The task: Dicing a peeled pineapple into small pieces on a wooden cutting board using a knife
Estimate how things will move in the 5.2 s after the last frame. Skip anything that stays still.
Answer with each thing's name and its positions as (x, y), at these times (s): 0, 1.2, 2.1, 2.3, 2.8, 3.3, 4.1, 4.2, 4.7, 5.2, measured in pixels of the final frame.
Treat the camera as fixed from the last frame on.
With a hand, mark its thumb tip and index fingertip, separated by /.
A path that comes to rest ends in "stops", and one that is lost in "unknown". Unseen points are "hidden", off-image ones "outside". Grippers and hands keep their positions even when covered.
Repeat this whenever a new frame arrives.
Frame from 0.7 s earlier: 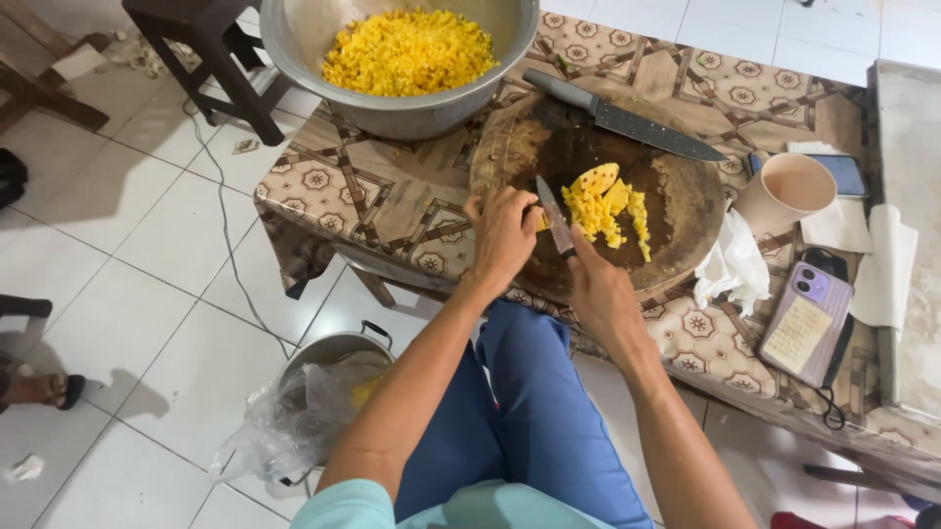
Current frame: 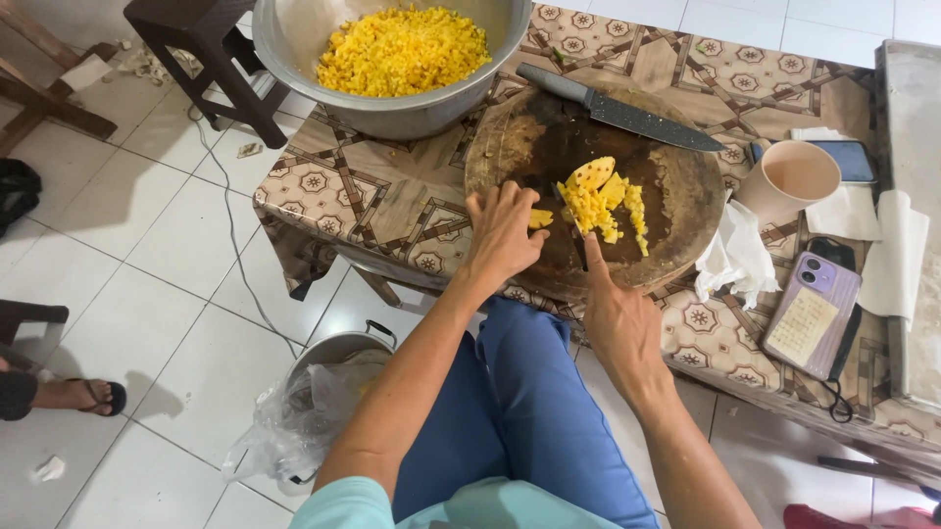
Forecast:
small paring knife: (575, 237) (568, 227) (576, 229) (572, 235) (568, 240) (566, 236) (561, 235) (559, 234) (556, 232) (572, 238)
left hand: (541, 237)/(535, 205) (542, 239)/(540, 222) (544, 235)/(543, 222) (540, 234)/(543, 227) (539, 236)/(544, 229) (535, 233)/(536, 232) (530, 229)/(535, 225) (532, 227)/(538, 222) (540, 229)/(537, 225) (578, 195)/(581, 192)
right hand: (602, 280)/(595, 238) (594, 278)/(589, 238) (596, 273)/(593, 235) (597, 288)/(590, 245) (595, 279)/(588, 241) (590, 275)/(584, 236) (583, 275)/(577, 241) (583, 274)/(576, 241) (571, 260)/(570, 231) (581, 272)/(582, 232)

